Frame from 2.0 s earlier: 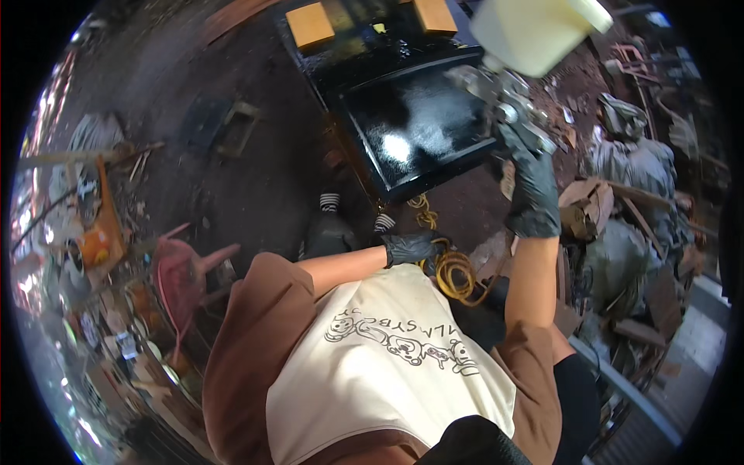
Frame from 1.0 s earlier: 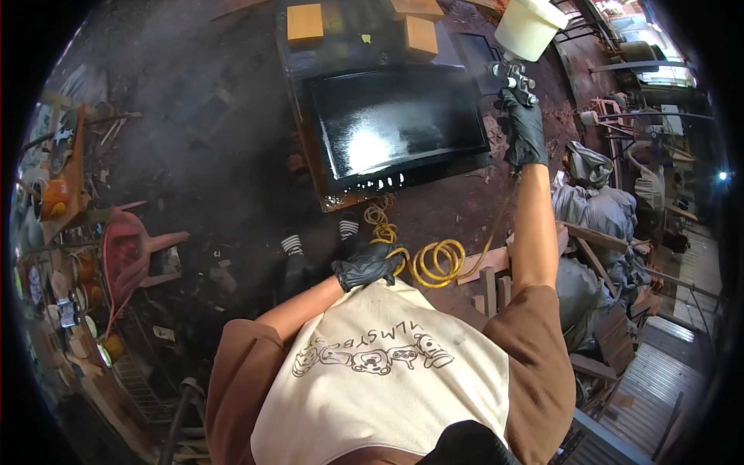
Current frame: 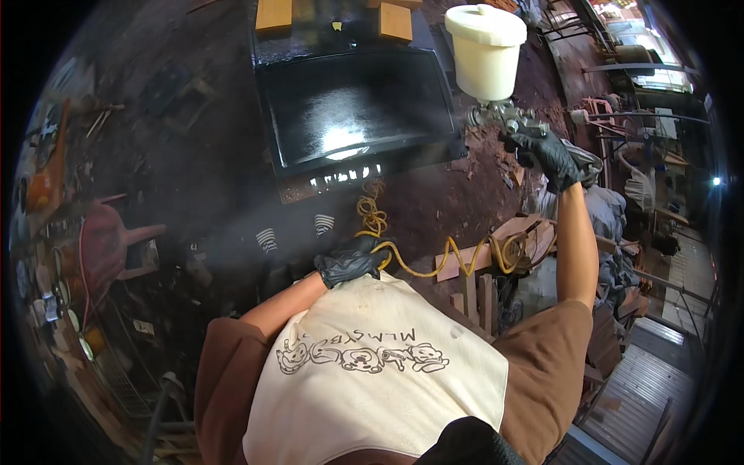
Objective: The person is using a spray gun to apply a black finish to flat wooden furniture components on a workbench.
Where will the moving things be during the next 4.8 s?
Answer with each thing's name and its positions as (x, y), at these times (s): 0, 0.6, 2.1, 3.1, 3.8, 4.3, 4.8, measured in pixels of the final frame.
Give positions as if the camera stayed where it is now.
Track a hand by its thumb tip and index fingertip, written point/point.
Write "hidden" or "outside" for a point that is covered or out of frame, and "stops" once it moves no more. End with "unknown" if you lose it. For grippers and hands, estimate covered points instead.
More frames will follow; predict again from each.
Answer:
spray gun with white cup: (494, 110) (438, 96) (428, 42) (345, 79) (485, 85) (404, 92) (578, 204)
yellow coiled air hose: (436, 262) (420, 277) (393, 275) (368, 301) (383, 288) (374, 321) (469, 271)
left hand: (387, 252)/(384, 248) (383, 260)/(386, 251) (363, 264)/(372, 258) (341, 272)/(346, 269) (340, 277)/(348, 270) (354, 291)/(359, 291) (462, 242)/(460, 242)
right hand: (511, 130)/(506, 130) (457, 120)/(450, 121) (433, 57)/(421, 61) (358, 99)/(359, 95) (483, 102)/(481, 105) (438, 127)/(429, 114) (578, 218)/(576, 212)

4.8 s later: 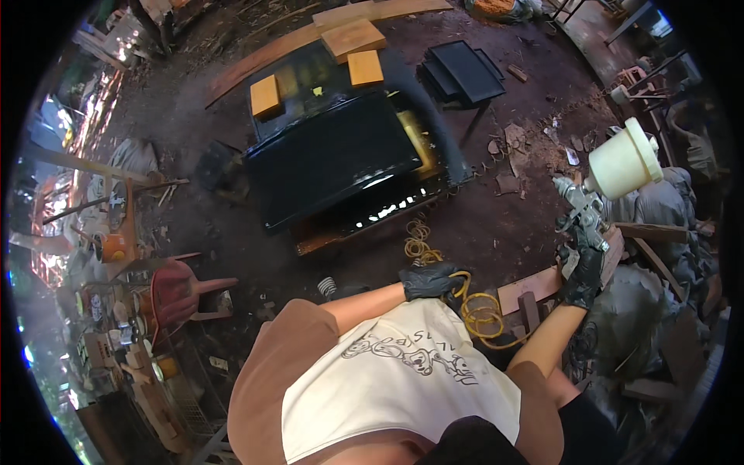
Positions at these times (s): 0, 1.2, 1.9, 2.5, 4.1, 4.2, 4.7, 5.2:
spray gun with white cup: (585, 200) (637, 116) (578, 52) (559, 40) (507, 9) (490, 11) (472, 2) (468, 5)
yellow coiled air hose: (477, 309) (559, 174) (550, 74) (566, 85) (538, 73) (525, 70) (511, 47) (508, 47)
dark rectangular wooden tray: (466, 71) (466, 71) (472, 67) (483, 53) outside (309, 23) (344, 128) (347, 143)
left hand: (462, 278)/(464, 279) (549, 156)/(545, 154) (484, 99)/(483, 98) (486, 68)/(480, 71) outside (360, 6)/outside (373, 117)/(353, 108) (381, 129)/(359, 116)
right hand: (588, 218)/(586, 212) (625, 123)/(621, 122) (575, 65)/(572, 62) (567, 54)/(562, 51) (521, 27)/(518, 26) (506, 27)/(499, 22) (486, 12)/(475, 8) (483, 14)/(470, 10)

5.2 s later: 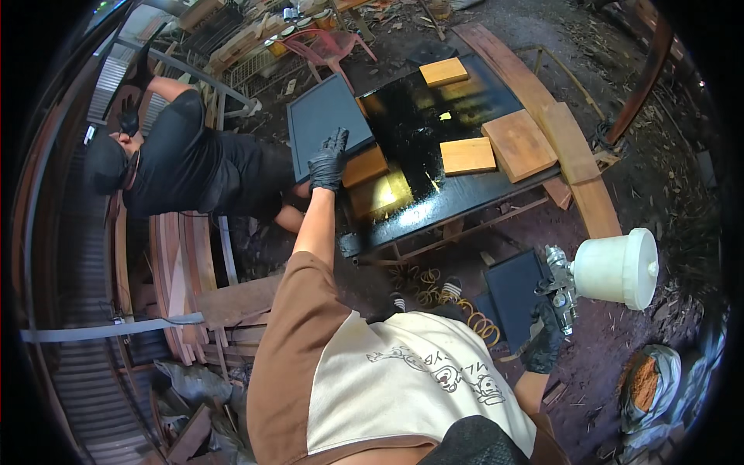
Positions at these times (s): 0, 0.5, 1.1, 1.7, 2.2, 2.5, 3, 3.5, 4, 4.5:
spray gun with white cup: (564, 281) (549, 310) (314, 276) outside (392, 53) (372, 45) (365, 43) (396, 73) (426, 108) (367, 54)
yellow coiled air hose: (479, 323) (461, 338) (444, 321) (439, 297) (416, 256) (406, 237) (407, 237) (423, 241) (434, 236) (410, 230)
left hand: (338, 147)/(344, 128) (349, 159)/(347, 135) (397, 287)/(400, 279) (377, 303)/(386, 305) (324, 304)/(328, 308) (307, 309)/(312, 307) (305, 321)/(306, 318) (302, 301)/(304, 300) (307, 283)/(311, 284) (311, 312)/(315, 309)
right hand: (543, 301)/(556, 285) (525, 327)/(540, 315) (322, 338)/(343, 270) unknown

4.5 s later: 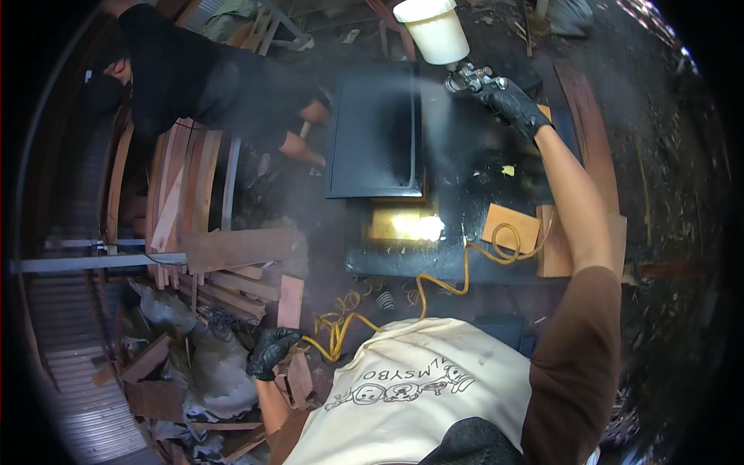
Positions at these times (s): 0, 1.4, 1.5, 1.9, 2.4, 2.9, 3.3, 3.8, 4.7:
spray gun with white cup: (463, 76) (327, 260) (313, 256) (330, 249) (399, 281) (333, 315) (301, 330) (287, 282) (271, 123)
yellow coiled air hose: (421, 285) (276, 334) (273, 334) (268, 326) (280, 297) (265, 248) (252, 217) (307, 163) (316, 69)
left hand: (296, 336)/(301, 331) (228, 301)/(235, 296) (224, 299)/(231, 294) (220, 288)/(227, 283) (235, 245)/(242, 242) (245, 207)/(252, 206) (257, 177)/(263, 179) (304, 104)/(310, 109) (347, 45)/(350, 50)
right hand: (479, 93)/(481, 97) (321, 276)/(330, 274) (307, 274)/(318, 269) (326, 266)/(331, 263) (383, 291)/(399, 281) (319, 312)/(336, 317) (291, 321)/(304, 325) (275, 277)/(283, 284) (261, 115)/(269, 128)

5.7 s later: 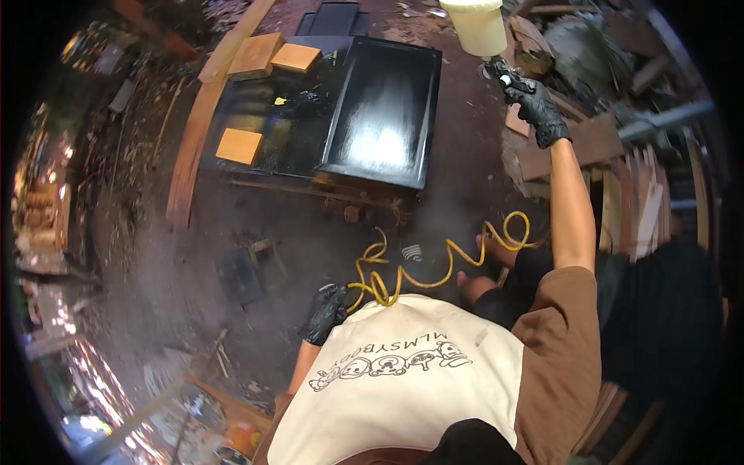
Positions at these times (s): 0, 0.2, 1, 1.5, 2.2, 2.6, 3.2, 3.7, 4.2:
spray gun with white cup: (494, 67) (495, 150) (422, 217) (327, 212) (534, 228) (578, 139) (525, 1) outside (450, 90)
yellow coiled air hose: (401, 277) (378, 297) (329, 335) (311, 321) (443, 312) (538, 234) (533, 106) (510, 58) (506, 79)
left hand: (345, 293)/(350, 288) (316, 290)/(322, 292) (290, 307)/(297, 307) (289, 302)/(297, 300) (418, 276)/(421, 277) (528, 216)/(527, 214) (499, 91)/(503, 95) (508, 91)/(493, 86) (536, 117)/(526, 116)
right hand: (509, 87)/(507, 84) (508, 178)/(504, 163) (405, 252)/(400, 246) (321, 242)/(326, 232) (515, 248)/(519, 245) (567, 157)/(566, 154) (532, 12)/(527, 10) outside (466, 87)/(452, 93)

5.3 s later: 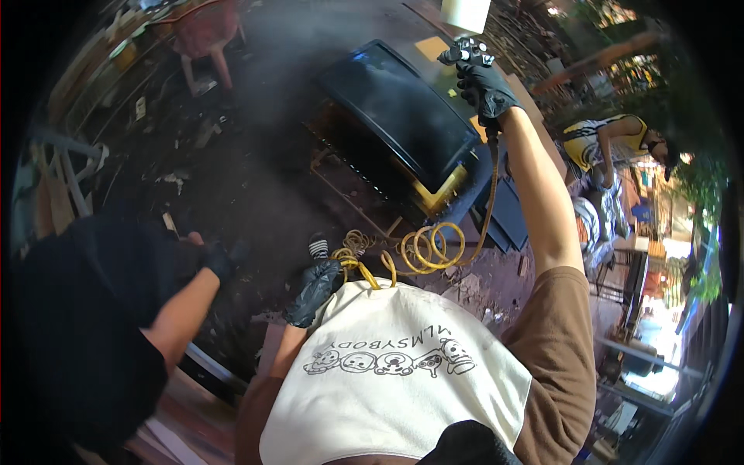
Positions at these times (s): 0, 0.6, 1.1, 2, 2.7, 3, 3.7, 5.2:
spray gun with white cup: (465, 51) (520, 119) (484, 126) (418, 67) (409, 21) (465, 68) (538, 175) (552, 267)
yellow coiled air hose: (413, 250) (431, 272) (441, 264) (426, 237) (393, 233) (418, 260) (416, 304) (370, 315)
left hand: (332, 266)/(338, 265) (338, 265)/(342, 268) (349, 266)/(354, 269) (346, 268)/(351, 262) (336, 274)/(340, 265) (343, 270)/(348, 262) (348, 246)/(353, 241) (366, 255)/(367, 260)
right hand: (459, 60)/(460, 71) (522, 133)/(520, 137) (501, 145)/(497, 150) (434, 86)/(434, 93) (390, 26)/(380, 28) (449, 65)/(449, 70) (534, 187)/(529, 189) (541, 272)/(535, 273)

